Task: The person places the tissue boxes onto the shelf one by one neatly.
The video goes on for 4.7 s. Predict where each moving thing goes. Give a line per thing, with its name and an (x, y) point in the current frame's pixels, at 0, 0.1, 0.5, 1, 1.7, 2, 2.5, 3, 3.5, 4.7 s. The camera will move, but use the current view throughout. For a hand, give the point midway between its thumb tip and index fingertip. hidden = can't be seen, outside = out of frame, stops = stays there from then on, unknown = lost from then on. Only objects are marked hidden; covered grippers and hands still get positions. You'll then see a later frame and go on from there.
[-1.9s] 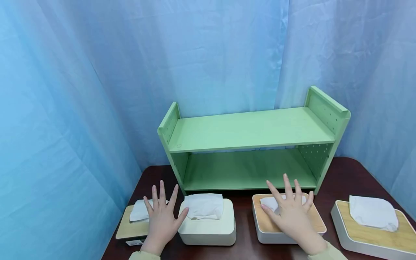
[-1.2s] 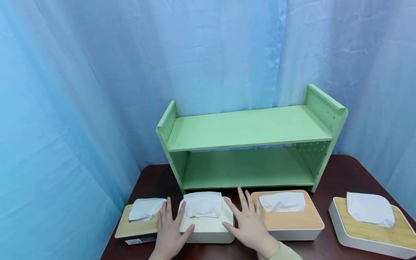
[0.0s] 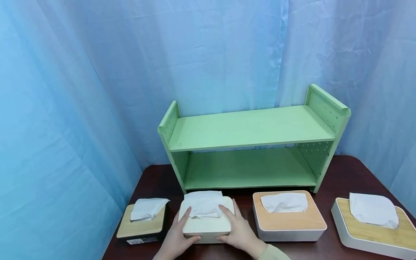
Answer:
white tissue box: (207, 217) (207, 217) (207, 217) (208, 197) (214, 187) (215, 184) (216, 177) (216, 179) (216, 179) (216, 173)
left hand: (200, 218) (200, 219) (199, 219) (201, 203) (207, 191) (207, 186) (207, 179) (203, 184) (204, 184) (209, 192)
right hand: (221, 220) (221, 220) (222, 220) (225, 202) (229, 190) (230, 187) (234, 180) (233, 187) (233, 185) (236, 193)

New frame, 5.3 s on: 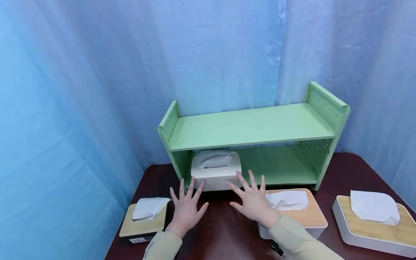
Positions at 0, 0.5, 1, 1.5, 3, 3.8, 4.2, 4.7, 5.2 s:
right hand: (232, 192) (229, 183) (228, 179) (228, 177) (251, 197) (285, 203) (307, 200) (308, 212) (304, 214)

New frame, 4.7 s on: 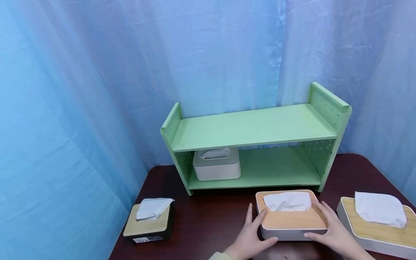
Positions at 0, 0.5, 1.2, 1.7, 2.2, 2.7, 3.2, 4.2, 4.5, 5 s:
white tissue box with peach wooden lid: (291, 214) (290, 214) (288, 215) (284, 197) (279, 192) (278, 190) (278, 184) (277, 174) stops
left hand: (274, 221) (274, 218) (271, 219) (266, 206) (262, 201) (262, 197) (262, 190) (259, 176) (261, 182) (270, 200)
right hand: (311, 214) (307, 215) (303, 216) (299, 201) (295, 195) (294, 192) (294, 185) (296, 175) (302, 179) (296, 193)

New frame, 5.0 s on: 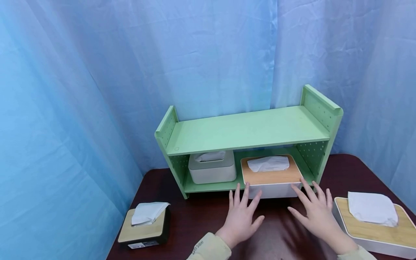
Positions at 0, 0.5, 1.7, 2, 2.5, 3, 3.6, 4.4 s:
white tissue box with peach wooden lid: (272, 175) (272, 173) (268, 162) stops
right hand: (291, 194) (290, 189) (287, 174) (286, 174) (285, 180) (282, 197) (277, 212) (267, 212)

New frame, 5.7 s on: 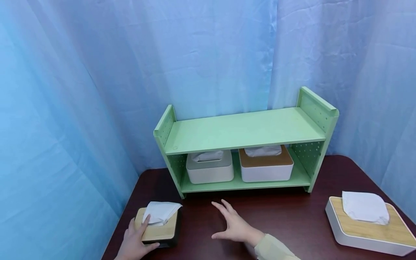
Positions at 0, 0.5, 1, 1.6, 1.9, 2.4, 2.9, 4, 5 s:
black tissue box with wooden lid: (157, 225) (172, 224) (189, 225) (206, 224) (213, 222) (218, 221) (220, 222) (225, 218) (214, 169)
left hand: (159, 228) (175, 228) (192, 229) (206, 228) (211, 226) (214, 227) (213, 226) (216, 224) (201, 180)
right hand: (215, 217) (211, 224) (210, 229) (218, 229) (225, 226) (230, 225) (234, 226) (238, 222) (234, 176)

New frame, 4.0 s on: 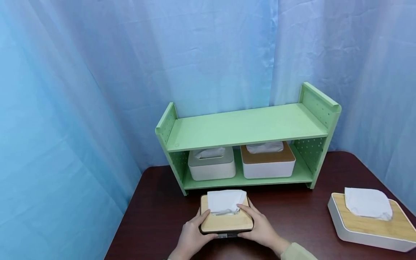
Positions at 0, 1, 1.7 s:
black tissue box with wooden lid: (226, 214) (215, 165) (215, 149)
left hand: (218, 220) (202, 177) (203, 159)
right hand: (240, 219) (235, 173) (233, 156)

